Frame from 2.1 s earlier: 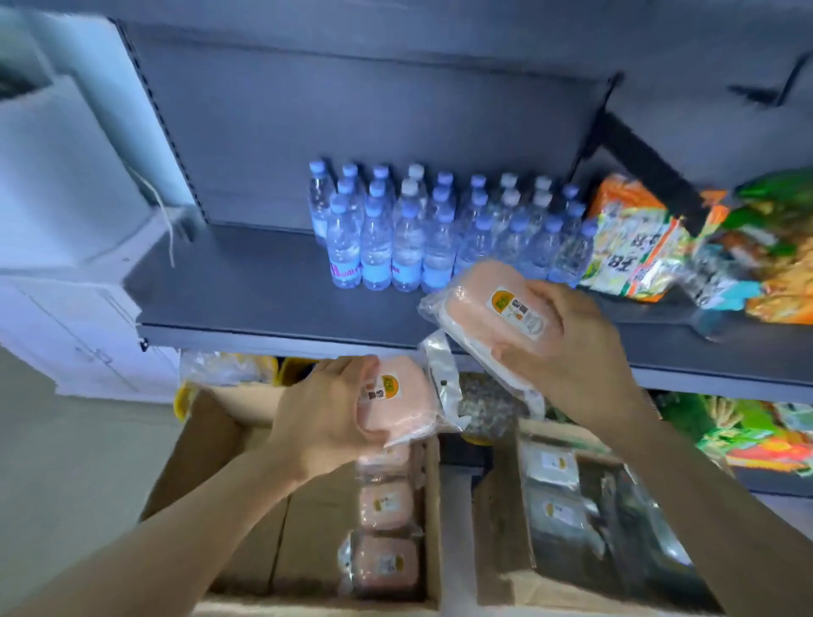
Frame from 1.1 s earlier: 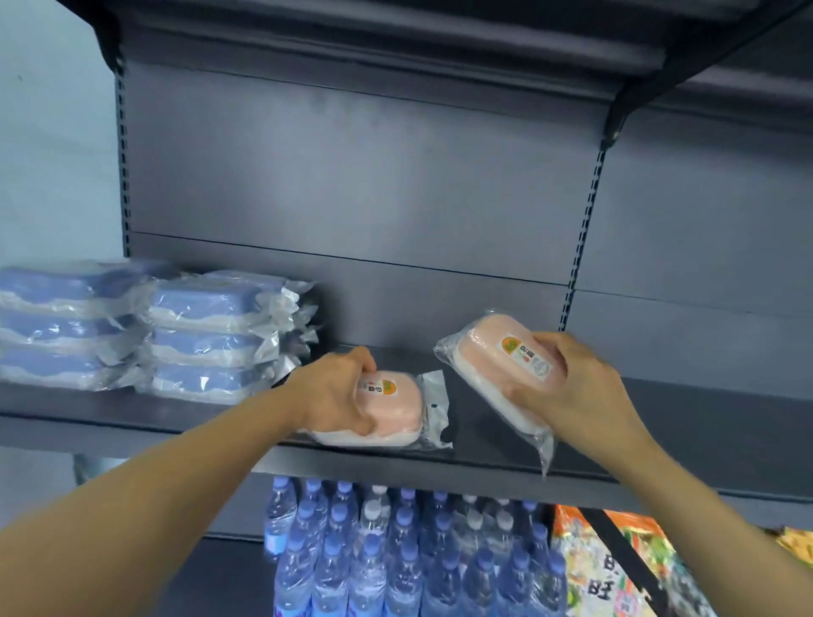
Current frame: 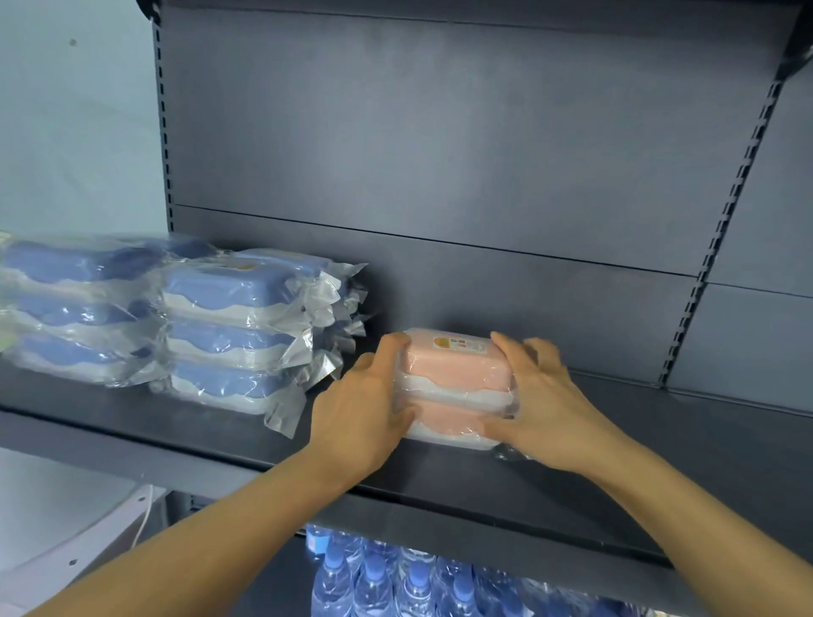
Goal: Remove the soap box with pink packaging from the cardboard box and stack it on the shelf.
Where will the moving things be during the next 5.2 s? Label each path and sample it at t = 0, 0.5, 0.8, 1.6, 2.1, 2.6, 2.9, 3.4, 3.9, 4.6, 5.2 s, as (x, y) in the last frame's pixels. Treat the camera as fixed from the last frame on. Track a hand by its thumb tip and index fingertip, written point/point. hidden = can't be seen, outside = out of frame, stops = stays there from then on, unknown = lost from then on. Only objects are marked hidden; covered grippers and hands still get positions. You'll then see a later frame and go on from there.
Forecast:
pink soap box in clear wrapper: (451, 422) (443, 364) (436, 350) (428, 350) stops
pink soap box in clear wrapper: (455, 369) (445, 326) (438, 316) stops
left hand: (416, 398)/(407, 331) (399, 340)/(408, 305) (393, 331)/(403, 297) (397, 397)/(403, 352) outside outside outside outside outside outside outside
right hand: (477, 419)/(486, 328) (472, 355)/(479, 307) (461, 343)/(471, 301) (469, 433)/(487, 375) outside outside outside outside outside outside outside

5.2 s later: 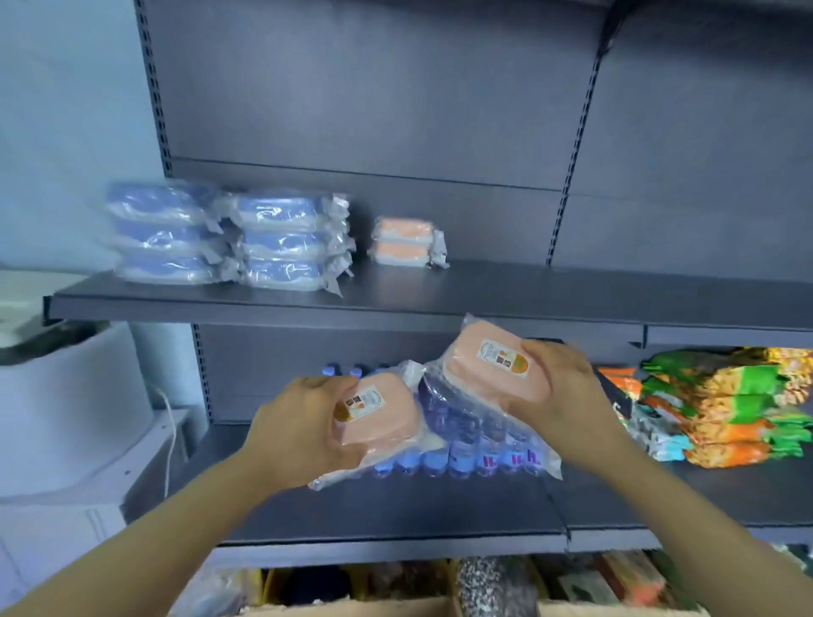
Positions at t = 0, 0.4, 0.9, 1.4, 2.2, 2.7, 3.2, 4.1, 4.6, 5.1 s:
pink soap box in clear wrapper: (497, 366) (468, 261) (411, 259) (412, 266) stops
pink soap box in clear wrapper: (375, 415) (372, 308) (375, 285) (404, 261) (409, 244) stops
left hand: (369, 448)/(365, 381) (369, 328)/(362, 292) (380, 292)/(368, 258) (404, 267)/(402, 236) (400, 241)/(383, 226) (394, 257)/(379, 210) (403, 391)/(403, 363) outside outside outside
right hand: (503, 405)/(516, 350) (477, 280)/(479, 242) (415, 268)/(409, 246) (444, 213)/(434, 209) (424, 247)/(426, 223) (435, 234)/(447, 202) (442, 410)/(444, 380) outside outside outside

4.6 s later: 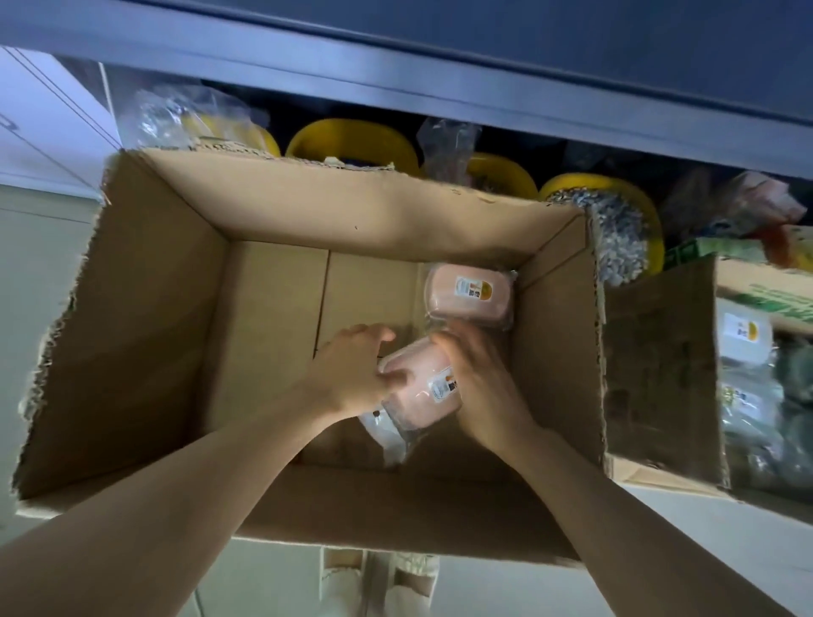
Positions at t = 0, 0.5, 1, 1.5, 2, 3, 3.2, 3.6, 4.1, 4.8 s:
pink soap box in clear wrapper: (422, 383) (375, 327) (357, 343) hidden hidden hidden hidden hidden hidden hidden
pink soap box in clear wrapper: (469, 294) (461, 293) (449, 314) outside hidden hidden hidden hidden hidden hidden
left hand: (411, 372)/(395, 330) (384, 340)/(365, 280) (359, 329)/(318, 293) unknown
right hand: (467, 391)/(431, 331) (480, 321)/(490, 254) (429, 336)/(468, 301) outside unknown

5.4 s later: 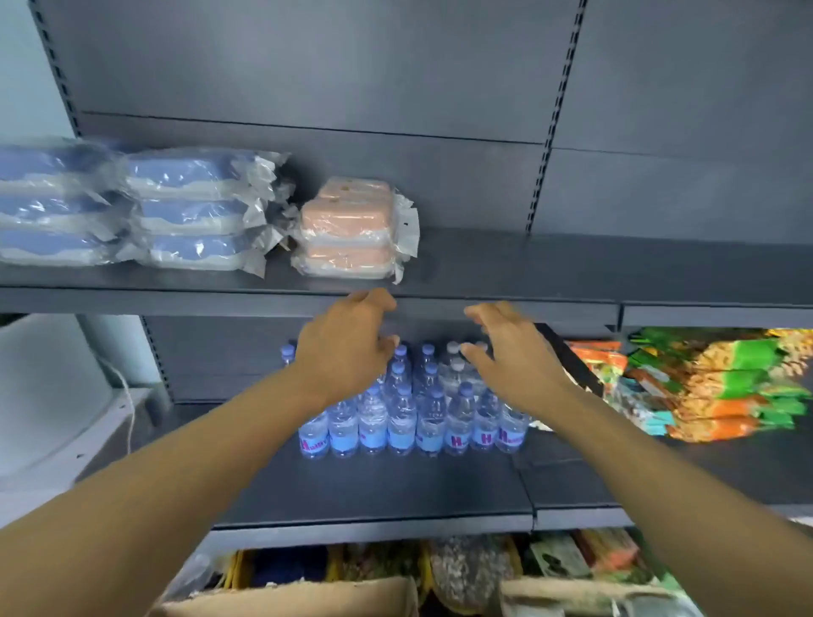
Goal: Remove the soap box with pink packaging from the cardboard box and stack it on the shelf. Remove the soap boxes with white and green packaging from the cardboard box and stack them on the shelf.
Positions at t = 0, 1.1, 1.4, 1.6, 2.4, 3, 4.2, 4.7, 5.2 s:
pale green and white soap box: hidden outside outside outside (574, 615) (633, 615) (720, 223) (640, 206) (633, 157)
pale green and white soap box: hidden outside outside outside outside outside (596, 268) (531, 258) (556, 251)
left hand: (393, 329)/(391, 298) outside outside outside outside outside (588, 290)/(558, 237) (539, 265)/(519, 216) (602, 189)/(589, 172)
right hand: (462, 342)/(465, 308) outside outside outside outside/(580, 586) outside/(637, 589) (703, 250)/(728, 200) (629, 233)/(656, 193) (617, 163)/(624, 173)

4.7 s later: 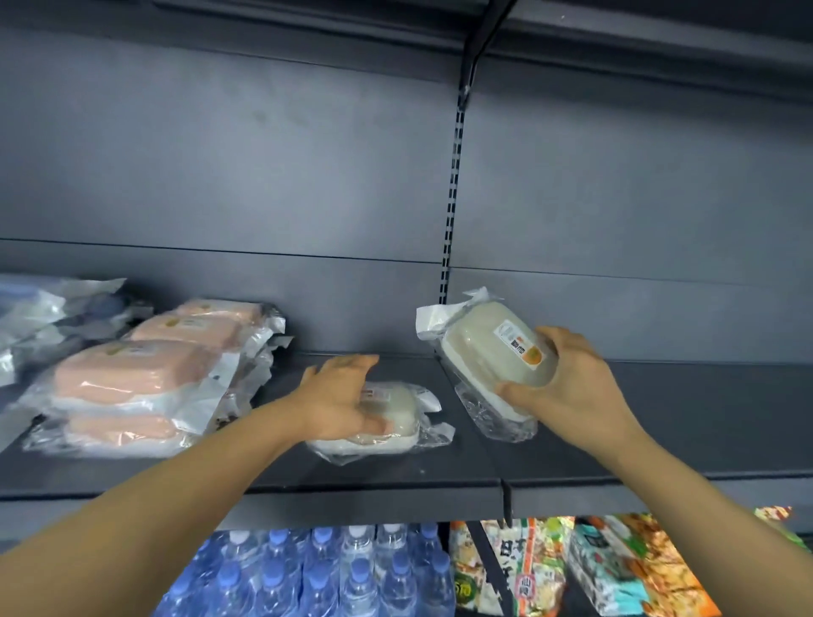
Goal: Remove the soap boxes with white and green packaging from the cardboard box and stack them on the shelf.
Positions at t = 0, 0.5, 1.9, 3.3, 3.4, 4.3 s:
pale green and white soap box: (497, 356) (469, 302) (364, 379) (329, 321) (331, 319) (382, 363)
pale green and white soap box: (376, 417) (388, 420) (370, 431) (335, 350) (337, 350) (390, 402)
left hand: (392, 424)/(380, 353) (444, 336)/(432, 313) (337, 420)/(309, 376) (312, 349)/(292, 320) (316, 351)/(287, 311) outside/(508, 578)
right hand: (493, 387)/(529, 331) (460, 305)/(484, 310) (377, 379)/(380, 342) (351, 323)/(359, 306) (347, 324)/(362, 296) outside/(563, 575)

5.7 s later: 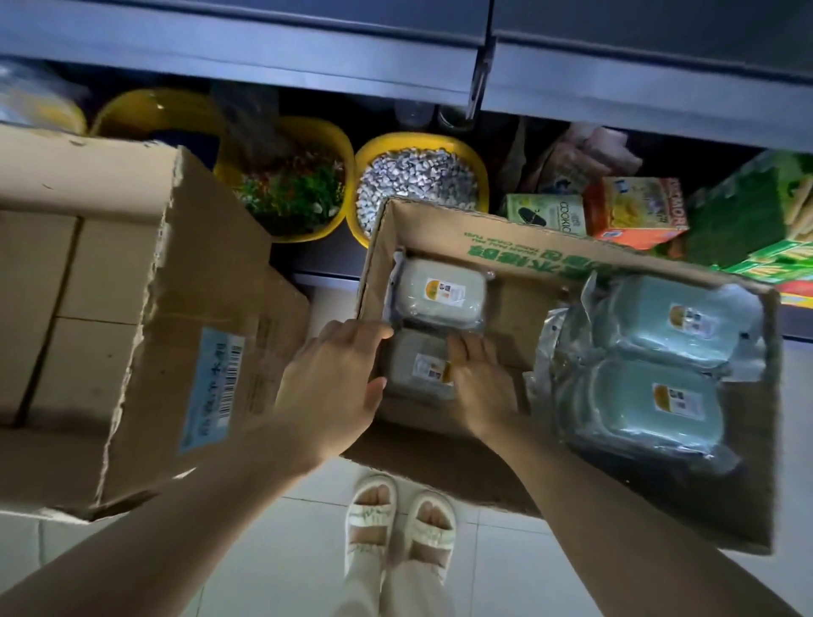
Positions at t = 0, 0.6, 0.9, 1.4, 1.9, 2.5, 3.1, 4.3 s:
pale green and white soap box: (426, 366) (444, 278) (350, 242) (323, 247) hidden hidden hidden hidden
left hand: (394, 364)/(398, 311) (453, 284)/(417, 239) (370, 256)/(334, 220) (308, 247)/(286, 227) unknown
right hand: (454, 396)/(450, 330) (497, 292)/(500, 194) (452, 326)/(455, 258) (445, 339)/(463, 266) unknown

